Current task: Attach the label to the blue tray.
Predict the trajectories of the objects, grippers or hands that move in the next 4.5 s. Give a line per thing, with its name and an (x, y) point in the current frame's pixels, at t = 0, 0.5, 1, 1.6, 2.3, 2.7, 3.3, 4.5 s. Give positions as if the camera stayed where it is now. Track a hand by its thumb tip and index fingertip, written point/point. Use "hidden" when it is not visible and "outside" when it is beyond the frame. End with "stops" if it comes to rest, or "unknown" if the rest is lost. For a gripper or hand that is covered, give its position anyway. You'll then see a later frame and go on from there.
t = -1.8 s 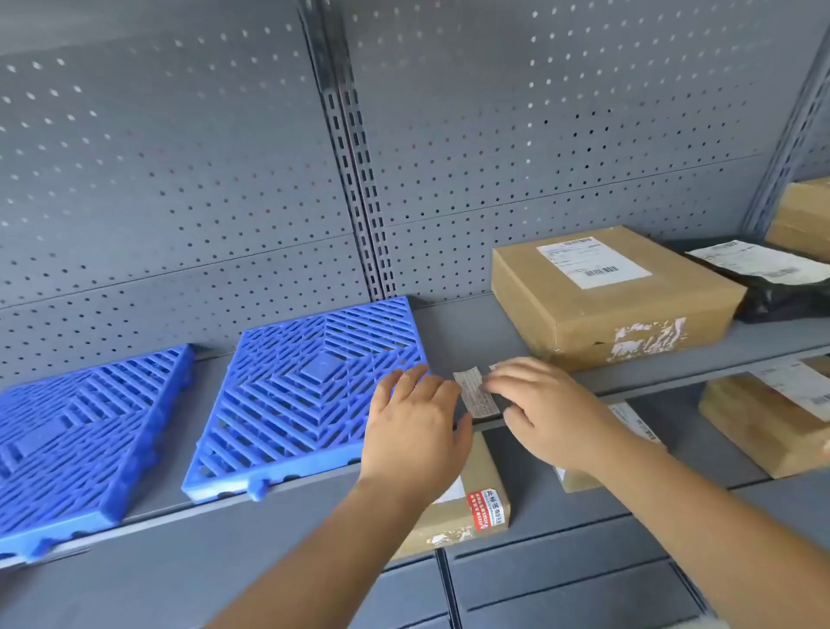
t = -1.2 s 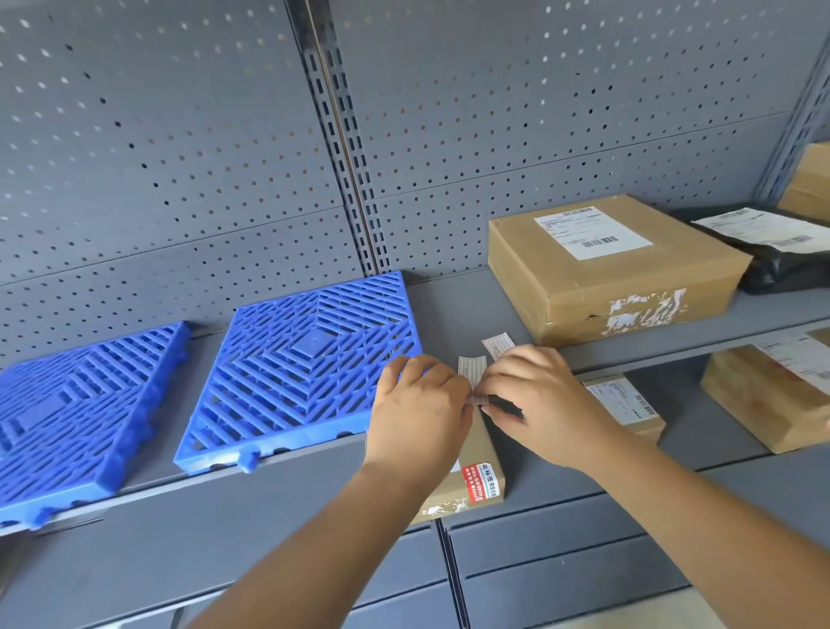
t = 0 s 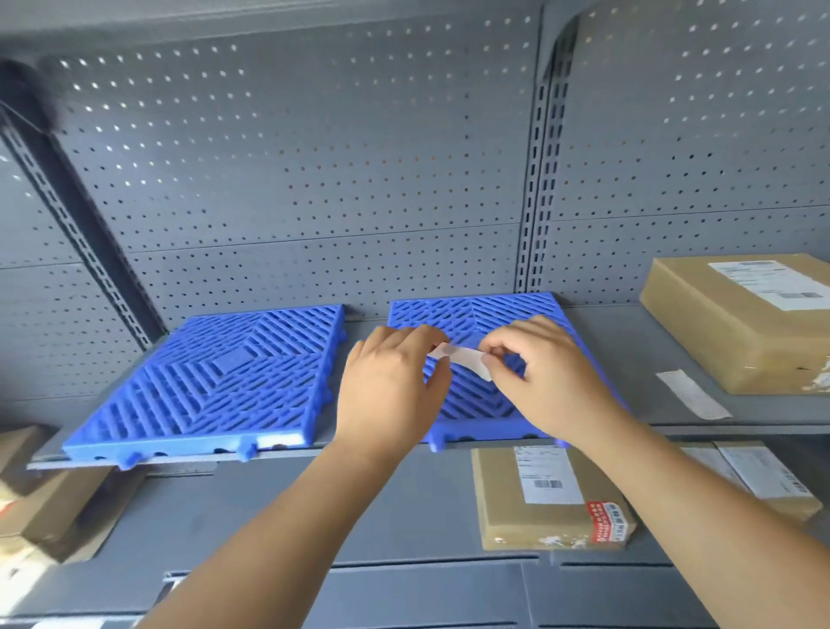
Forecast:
white paper label: (463, 359) (271, 371) (195, 400) (195, 423) (188, 424) stops
left hand: (438, 357)/(437, 350) (229, 372)/(235, 366) (152, 402)/(159, 398) (149, 435)/(155, 435) (154, 429)/(159, 422) (229, 423)/(238, 407) (578, 465)/(572, 431) (743, 437)/(728, 417)
right hand: (488, 361)/(486, 362) (282, 382)/(274, 379) (212, 402)/(204, 407) (200, 435)/(203, 437) (234, 407)/(244, 403) (300, 407)/(312, 394) (685, 461)/(683, 434) (783, 427)/(759, 399)

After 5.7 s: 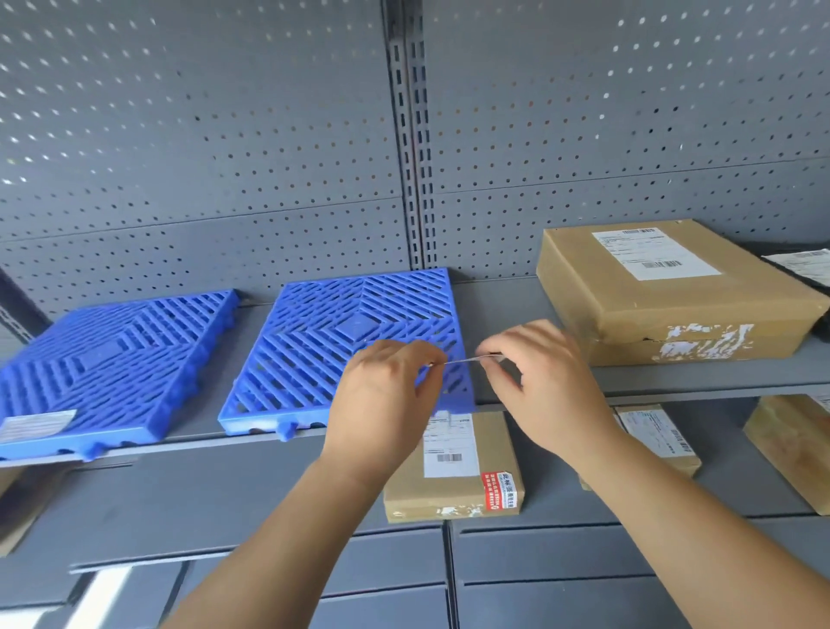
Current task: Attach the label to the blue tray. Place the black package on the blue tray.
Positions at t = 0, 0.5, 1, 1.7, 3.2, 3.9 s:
white paper label: (464, 359) (351, 373) (352, 391) (360, 393) stops
left hand: (431, 368)/(434, 366) (309, 381)/(312, 377) (312, 406)/(313, 411) (312, 411)/(311, 404) outside outside
right hand: (490, 361)/(487, 360) (380, 375)/(373, 381) (374, 400)/(371, 403) (391, 389)/(390, 379) outside outside

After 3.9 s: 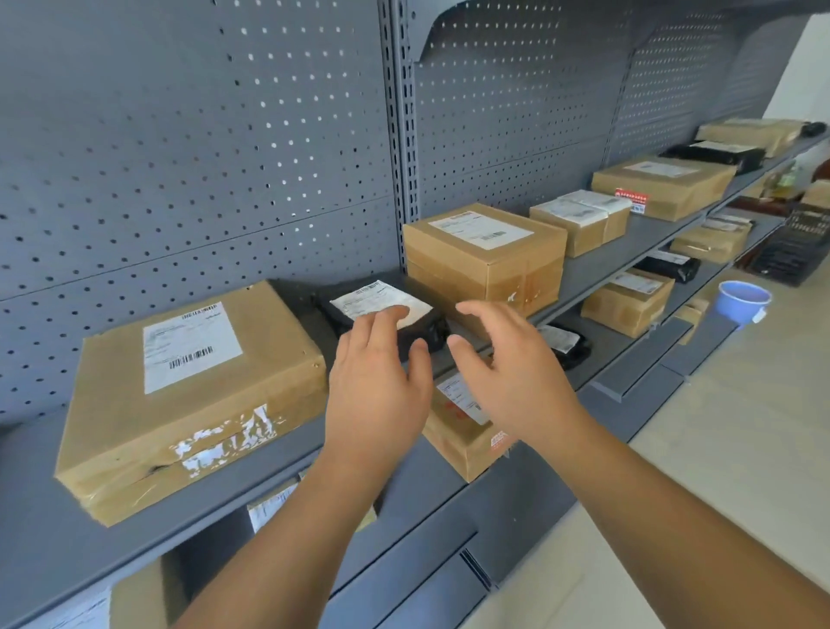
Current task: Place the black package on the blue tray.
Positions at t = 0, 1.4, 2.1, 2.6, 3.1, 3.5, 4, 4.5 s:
black package with white shipping label: (381, 311) (383, 319) (360, 275) outside hidden outside outside outside
left hand: (416, 343)/(405, 314) (388, 325)/(350, 308) (375, 306)/(344, 262) outside unknown
right hand: (456, 336)/(456, 306) (426, 309)/(426, 274) (424, 284)/(408, 244) (47, 539)/(10, 435) unknown

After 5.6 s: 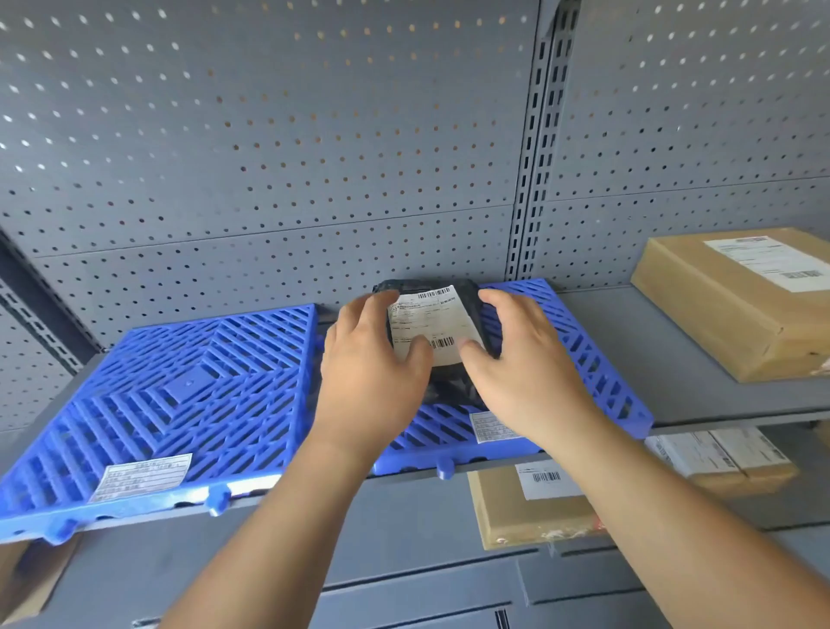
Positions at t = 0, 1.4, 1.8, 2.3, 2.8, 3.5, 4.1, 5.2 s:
left hand: (416, 337)/(395, 291) outside outside outside outside outside outside outside
right hand: (466, 337)/(482, 285) outside outside outside outside outside outside outside

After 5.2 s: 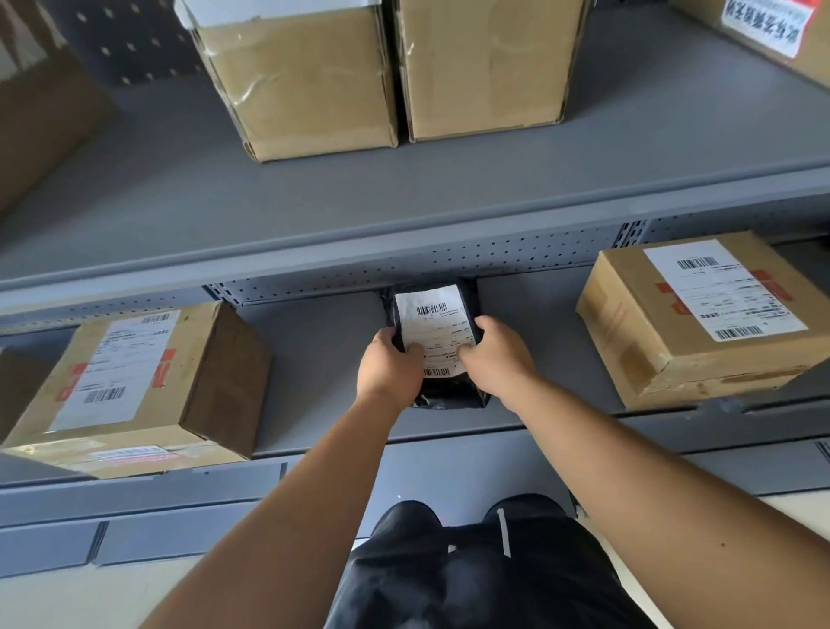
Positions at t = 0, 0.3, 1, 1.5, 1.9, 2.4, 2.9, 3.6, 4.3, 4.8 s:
black package with white shipping label: (436, 340) (433, 358) (423, 407) (200, 581) outside hidden hidden hidden hidden outside
left hand: (410, 345)/(409, 334) (397, 355)/(395, 343) (364, 415)/(356, 400) outside unknown
right hand: (464, 346)/(464, 328) (467, 344)/(478, 335) (468, 377)/(471, 372) (257, 512)/(248, 511) unknown

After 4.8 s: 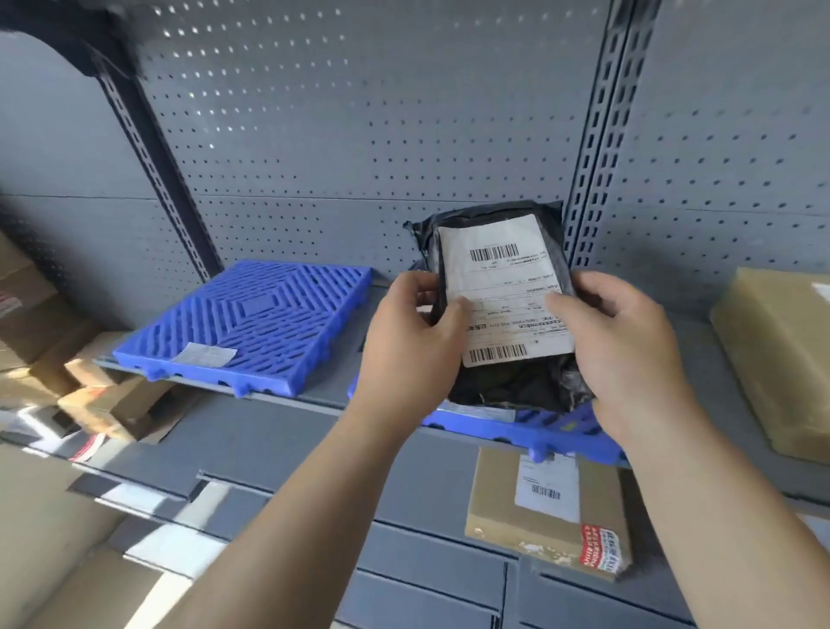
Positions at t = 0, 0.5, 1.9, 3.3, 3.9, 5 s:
black package with white shipping label: (502, 303) (568, 292) (566, 332) hidden hidden hidden
left hand: (456, 295)/(450, 287) (527, 277)/(526, 263) (545, 329)/(533, 296) unknown
right hand: (549, 296)/(542, 279) (618, 290)/(617, 271) (606, 326)/(620, 296) unknown

